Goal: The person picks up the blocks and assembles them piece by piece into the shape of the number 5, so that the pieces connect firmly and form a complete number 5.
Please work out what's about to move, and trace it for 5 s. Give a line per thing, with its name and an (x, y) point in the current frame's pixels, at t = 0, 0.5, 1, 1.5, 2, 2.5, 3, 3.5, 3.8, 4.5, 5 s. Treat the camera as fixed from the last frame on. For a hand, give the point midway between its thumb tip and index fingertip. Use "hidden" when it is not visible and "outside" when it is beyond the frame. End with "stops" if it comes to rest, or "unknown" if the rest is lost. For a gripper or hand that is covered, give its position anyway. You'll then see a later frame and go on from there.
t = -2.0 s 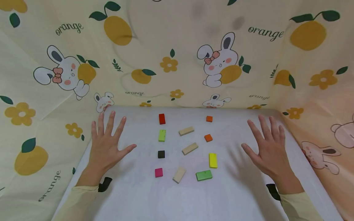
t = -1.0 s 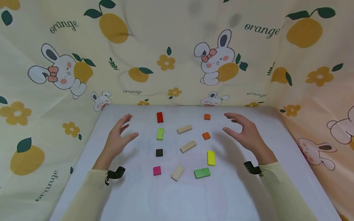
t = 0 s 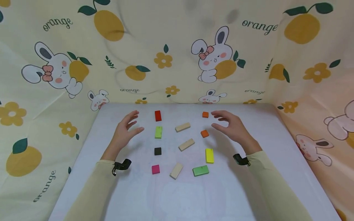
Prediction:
left hand: (144, 119) (147, 118) (147, 117) (150, 116) (153, 114) (154, 114) (158, 112) (159, 113) stops
right hand: (215, 119) (213, 120) (212, 120) (207, 119) (204, 119) (200, 120) (195, 120) (192, 122) (191, 123) (188, 125) (188, 125)

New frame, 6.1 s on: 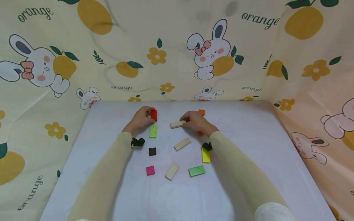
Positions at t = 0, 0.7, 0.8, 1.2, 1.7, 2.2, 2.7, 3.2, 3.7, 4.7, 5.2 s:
red rectangular block: (154, 115) (164, 116) (166, 116) (167, 117) (168, 117) (169, 117) (169, 117) hidden hidden hidden hidden
plain wooden block: (178, 124) (179, 115) stops
small orange block: (201, 112) (201, 112) (201, 112) (201, 112) (201, 112) (201, 112) (201, 112) (201, 112) (201, 113) (197, 111) (191, 113)
left hand: (158, 115) (169, 115) (170, 116) (171, 117) (173, 117) (173, 117) (173, 115) (179, 117) (181, 120) stops
right hand: (185, 123) (187, 114) (187, 114) (186, 114) (185, 115) (185, 114) (185, 113) (199, 105) (204, 110) (200, 112) (193, 114)

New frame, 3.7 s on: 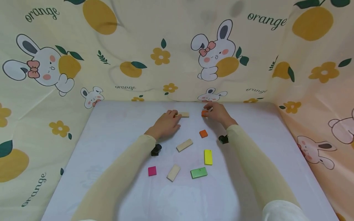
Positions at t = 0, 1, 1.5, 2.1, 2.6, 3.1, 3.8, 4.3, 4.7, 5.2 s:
small orange block: (204, 114) (200, 112) (194, 114) (192, 115) (192, 115) (192, 115) (191, 116) hidden hidden hidden
left hand: (184, 121) (183, 120) (184, 122) (184, 121) (184, 120) (185, 117) (163, 127) (160, 132) stops
right hand: (208, 111) (203, 113) (196, 115) (194, 115) (195, 115) (195, 114) (195, 111) (181, 116) stops

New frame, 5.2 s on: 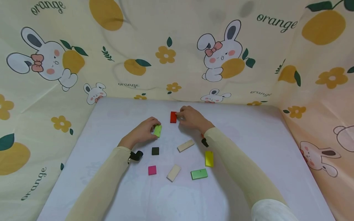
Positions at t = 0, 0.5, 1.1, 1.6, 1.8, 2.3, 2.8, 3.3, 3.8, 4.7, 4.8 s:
lime green block: (158, 130) (160, 129) (169, 127) (172, 127) stops
left hand: (163, 131) (166, 130) (175, 128) (177, 128) (178, 128) (178, 129) stops
right hand: (182, 118) (182, 118) (182, 117) (182, 118) (183, 118) (183, 119) (182, 118) (183, 118) (184, 116) (189, 132) (188, 137)

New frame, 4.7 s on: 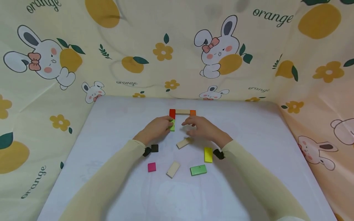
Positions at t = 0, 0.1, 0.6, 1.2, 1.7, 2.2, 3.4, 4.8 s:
plain wooden block: (184, 142) (184, 142) (184, 143) (183, 141) (182, 132) (181, 128) (181, 128) (185, 129)
left hand: (175, 129) (175, 129) (175, 129) (175, 129) (175, 128) (175, 128) (174, 127) (186, 136)
right hand: (188, 129) (187, 134) (187, 142) (188, 141) (187, 132) (186, 128) (186, 128) (206, 131)

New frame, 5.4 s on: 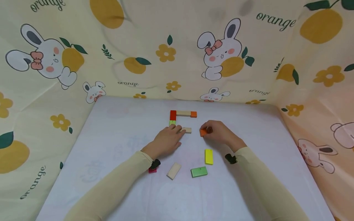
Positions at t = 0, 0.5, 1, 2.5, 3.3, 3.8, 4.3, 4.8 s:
small orange block: (203, 132) (199, 130) (195, 130) stops
yellow rectangular block: (209, 157) (209, 157) (209, 157) (209, 157) (209, 157) (208, 156) (207, 153) (203, 147)
right hand: (205, 133) (201, 131) (197, 131) (197, 128) (213, 147) (211, 157) (209, 154) (205, 148)

